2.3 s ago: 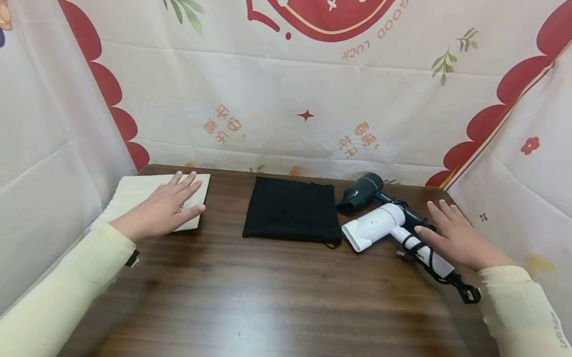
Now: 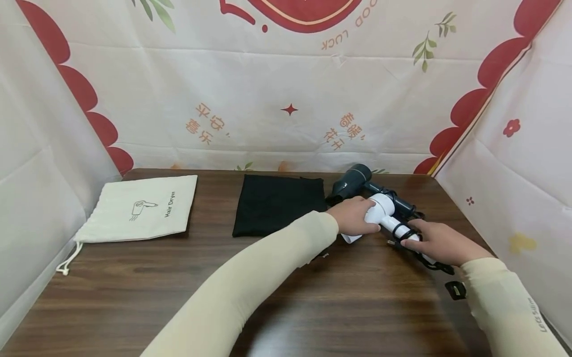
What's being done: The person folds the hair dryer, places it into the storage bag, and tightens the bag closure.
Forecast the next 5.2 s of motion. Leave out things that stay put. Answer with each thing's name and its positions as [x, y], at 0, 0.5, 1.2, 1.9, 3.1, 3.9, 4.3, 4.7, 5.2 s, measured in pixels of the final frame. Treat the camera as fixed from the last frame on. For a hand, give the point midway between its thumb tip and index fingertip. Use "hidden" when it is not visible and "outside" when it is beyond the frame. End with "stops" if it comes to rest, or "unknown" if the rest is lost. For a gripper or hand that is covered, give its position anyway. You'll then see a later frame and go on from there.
white folding hair dryer with black cord: [381, 216] [381, 215] [380, 215] [374, 207] [333, 203] [320, 199] [308, 199] [303, 201] [302, 201]
left hand: [386, 215] [379, 214] [377, 215] [371, 207] [325, 208] [314, 203] [304, 192] stops
right hand: [413, 234] [414, 236] [413, 237] [411, 227] [375, 216] [362, 210] [353, 209] [347, 208] [346, 209]

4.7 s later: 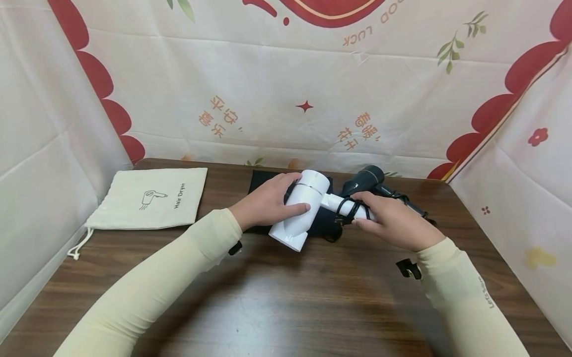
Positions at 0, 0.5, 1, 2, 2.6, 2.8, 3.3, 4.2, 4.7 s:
white folding hair dryer with black cord: [316, 201] [315, 202] [311, 204] [308, 205] [307, 202] [306, 201] [302, 200] [299, 198] [299, 196]
left hand: [313, 191] [316, 191] [326, 202] [323, 204] [321, 205] [320, 204] [316, 201] [312, 199] [311, 197]
right hand: [361, 212] [360, 212] [354, 215] [352, 215] [350, 211] [349, 211] [349, 208] [345, 206] [343, 206]

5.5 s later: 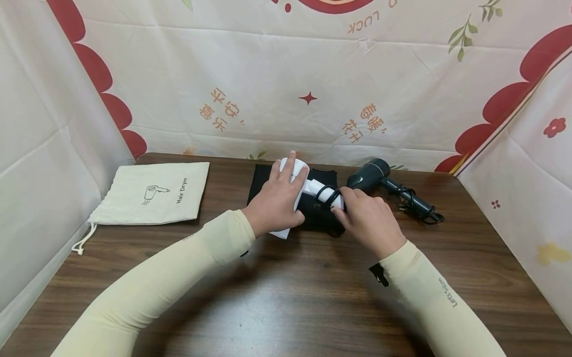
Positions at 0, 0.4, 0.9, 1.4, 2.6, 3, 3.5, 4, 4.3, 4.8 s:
right hand: [346, 201] [346, 199] [345, 199] [344, 199] [341, 196] [340, 196] [340, 195] [343, 192] stops

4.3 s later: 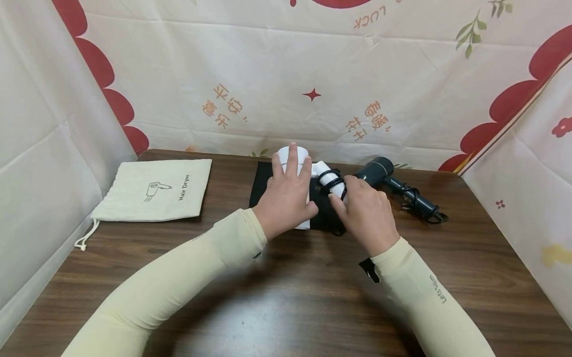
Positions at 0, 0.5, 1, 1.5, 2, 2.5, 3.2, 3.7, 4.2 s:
right hand: [348, 188] [349, 188] [345, 188] [344, 190] [342, 202] [342, 202] [340, 201] [338, 199] [335, 198]

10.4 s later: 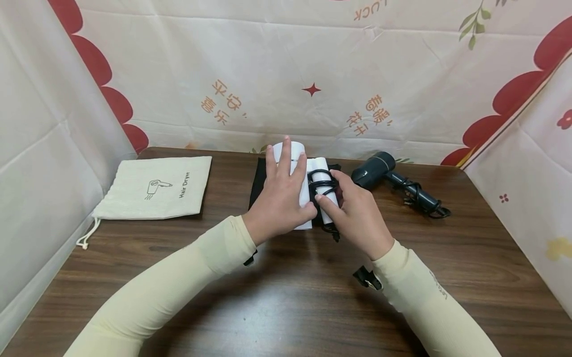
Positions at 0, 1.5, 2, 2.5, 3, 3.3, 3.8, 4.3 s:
white folding hair dryer with black cord: [304, 184] [307, 185] [307, 185] [310, 187] [315, 190] [319, 189] [339, 187] [353, 187]
right hand: [334, 185] [338, 183] [336, 182] [343, 182] [348, 185] [355, 181] [377, 180] [392, 182]

